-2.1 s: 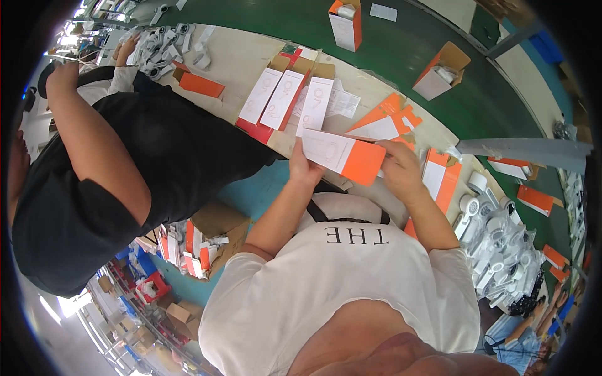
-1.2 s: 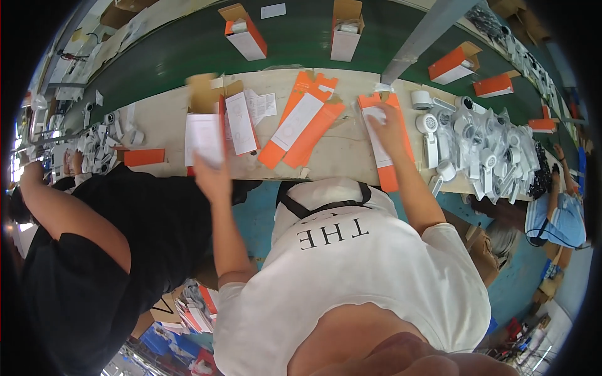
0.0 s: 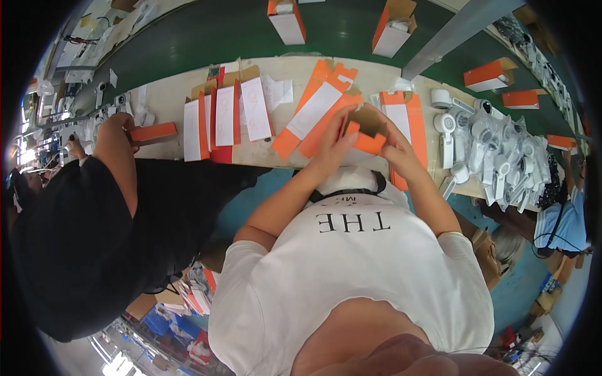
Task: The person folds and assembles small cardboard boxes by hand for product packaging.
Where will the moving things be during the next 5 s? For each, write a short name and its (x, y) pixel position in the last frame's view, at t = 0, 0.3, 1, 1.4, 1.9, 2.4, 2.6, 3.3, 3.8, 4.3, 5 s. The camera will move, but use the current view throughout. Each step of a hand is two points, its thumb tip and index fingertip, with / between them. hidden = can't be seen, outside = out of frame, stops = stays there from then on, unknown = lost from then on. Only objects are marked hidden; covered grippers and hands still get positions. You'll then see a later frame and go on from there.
orange and white cardboard box: (366, 131) (345, 127) (334, 138) (338, 141) (343, 137) (340, 125) (337, 121) (267, 84) (244, 88) (307, 120) (289, 143)
white paper leaflet: hidden hidden hidden hidden hidden hidden hidden (353, 0) (345, 39) (325, 132) hidden
left hand: (358, 137)/(353, 105) (336, 132)/(324, 110) (348, 151)/(333, 137) (354, 151)/(337, 133) (366, 156)/(343, 127) (366, 151)/(350, 127) (367, 147)/(352, 119) (314, 131)/(308, 100) (303, 109)/(295, 88) (271, 123)/(287, 122) (311, 182)/(294, 147)
right hand: (380, 153)/(367, 107) (367, 128)/(354, 108) (356, 132)/(346, 103) (365, 139)/(351, 129) (359, 137)/(341, 113) (354, 134)/(334, 108) (353, 106)/(337, 95) (374, 9)/(385, 2) (406, 17)/(401, 13) (353, 126)/(348, 121) (308, 127)/(307, 129)

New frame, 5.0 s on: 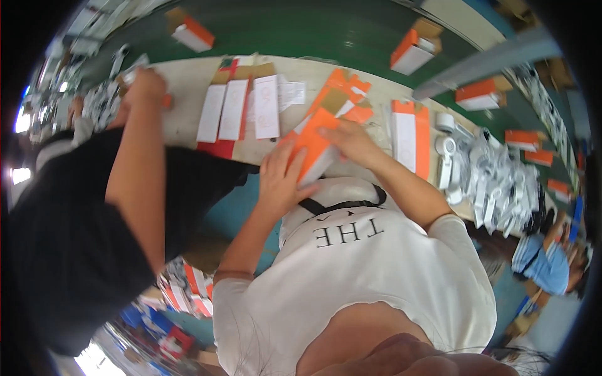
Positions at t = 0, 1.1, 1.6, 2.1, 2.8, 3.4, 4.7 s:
orange and white cardboard box: (315, 144) (205, 117) stops
orange and white cardboard box: (410, 139) (395, 137) (358, 145) (340, 139) (348, 151) (345, 146) (315, 164)
left hand: (314, 186)/(303, 150) (385, 154)/(397, 136) (352, 153)/(340, 117) (335, 142)/(319, 120) (359, 173)/(347, 154) (360, 165)/(347, 133) (273, 149)/(287, 142)
right hand: (321, 132)/(318, 133) (403, 137)/(406, 113) (373, 166)/(366, 123) (368, 141)/(355, 117) (365, 148)/(352, 139) (365, 123)/(340, 118) (344, 168)/(333, 154)

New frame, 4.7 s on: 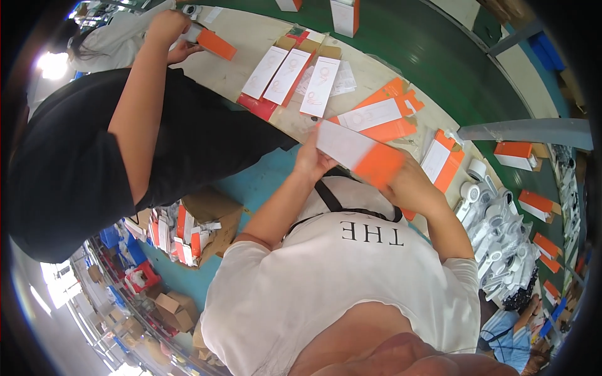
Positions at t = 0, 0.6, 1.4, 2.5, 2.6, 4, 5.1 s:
orange and white cardboard box: (359, 155) (283, 58) (217, 45) stops
orange and white cardboard box: (439, 164) (434, 178) (432, 171) (383, 164) (382, 163) (392, 166) (297, 119)
left hand: (314, 127)/(329, 126) (282, 94)/(256, 74) (410, 179)/(426, 166) (381, 182)/(378, 154) (381, 190)/(379, 161) (393, 192)/(396, 153) (267, 118)/(284, 109)
right hand: (378, 171)/(372, 154) (433, 166)/(449, 162) (434, 168)/(446, 146) (406, 166)/(403, 134) (405, 166)/(401, 135) (396, 168)/(390, 137) (351, 82)/(354, 75)

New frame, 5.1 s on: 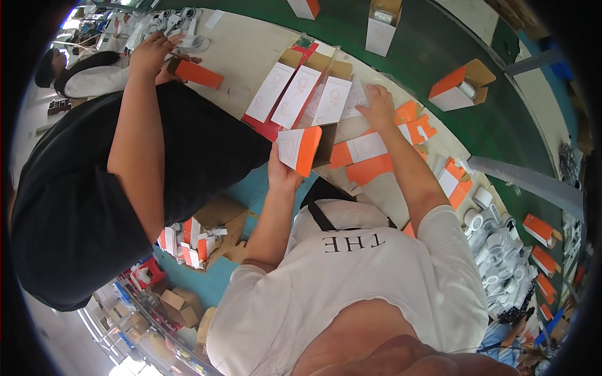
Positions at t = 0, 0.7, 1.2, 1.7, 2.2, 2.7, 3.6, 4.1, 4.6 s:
orange and white cardboard box: (305, 149) (308, 139) (350, 178) (389, 190) (300, 105) (283, 113) stops
orange and white cardboard box: (451, 186) (451, 186) (451, 186) (451, 186) (438, 200) (430, 193) (407, 205) (388, 199) (387, 199)
white paper leaflet: (357, 96) (379, 95) hidden hidden hidden hidden hidden hidden hidden
left hand: (274, 142)/(292, 132) (284, 142)/(300, 132) (313, 143)/(330, 142) (338, 189)/(349, 159) (307, 106)/(292, 85) (411, 208)/(426, 190) (394, 229)/(407, 179) (385, 199)/(378, 172) (385, 201)/(379, 186)
right hand: (362, 100)/(365, 93) (394, 107)/(393, 102) (378, 203)/(371, 177) (372, 194)/(368, 184) (451, 203)/(459, 205) (436, 194)/(449, 174) (414, 213)/(420, 174) (412, 209)/(412, 171) (397, 204)/(392, 188)

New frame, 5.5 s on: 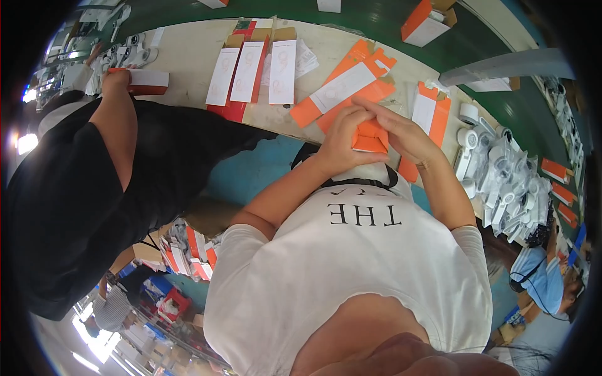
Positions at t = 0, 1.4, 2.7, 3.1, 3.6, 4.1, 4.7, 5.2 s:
orange and white cardboard box: (370, 137) (283, 120) (229, 62) (169, 81) stops
orange and white cardboard box: (428, 120) (428, 120) (422, 133) (428, 134) (424, 131) (393, 128) (385, 134) (387, 134)
white paper leaflet: (306, 59) (344, 61) hidden hidden hidden hidden hidden hidden
left hand: (382, 161)/(374, 121) (244, 120)/(260, 107) (237, 98)/(205, 93) (331, 107)/(325, 85) (404, 126)/(396, 90) (386, 141)/(395, 118) (385, 154)/(395, 122) (387, 154)/(377, 101)
right hand: (379, 115)/(361, 102) (369, 57)/(366, 55) (427, 121)/(441, 116) (442, 138)/(443, 135) (441, 140)/(439, 130) (407, 123)/(413, 93) (403, 133)/(400, 100) (407, 145)/(396, 105)

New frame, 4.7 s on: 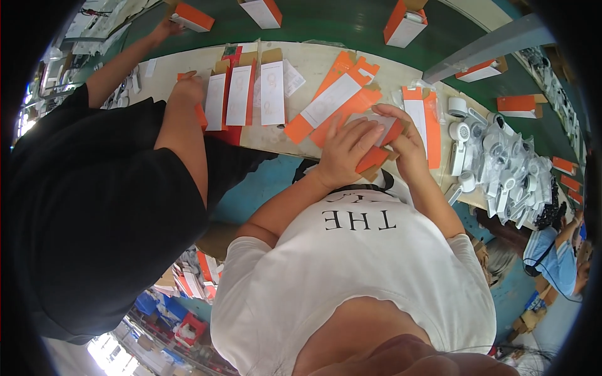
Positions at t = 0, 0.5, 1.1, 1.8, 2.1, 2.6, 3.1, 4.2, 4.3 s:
orange and white cardboard box: (374, 139) (376, 139) (358, 139) (367, 136) (373, 138) (371, 138) (287, 140) (330, 138) (336, 125)
left hand: (376, 158)/(379, 126) (377, 158)/(361, 108) (360, 142)/(341, 116) (370, 149)/(352, 125) (384, 160)/(371, 136) (385, 159)/(372, 124) (225, 130)/(241, 116) (283, 129)/(301, 127) (293, 134)/(292, 127)
right hand: (389, 136)/(382, 104) (395, 146)/(379, 109) (382, 129)/(363, 109) (383, 141)/(372, 136) (374, 140)/(366, 116) (376, 122)/(358, 103) (297, 85)/(294, 73) (355, 164)/(338, 151) (355, 139)/(350, 124)

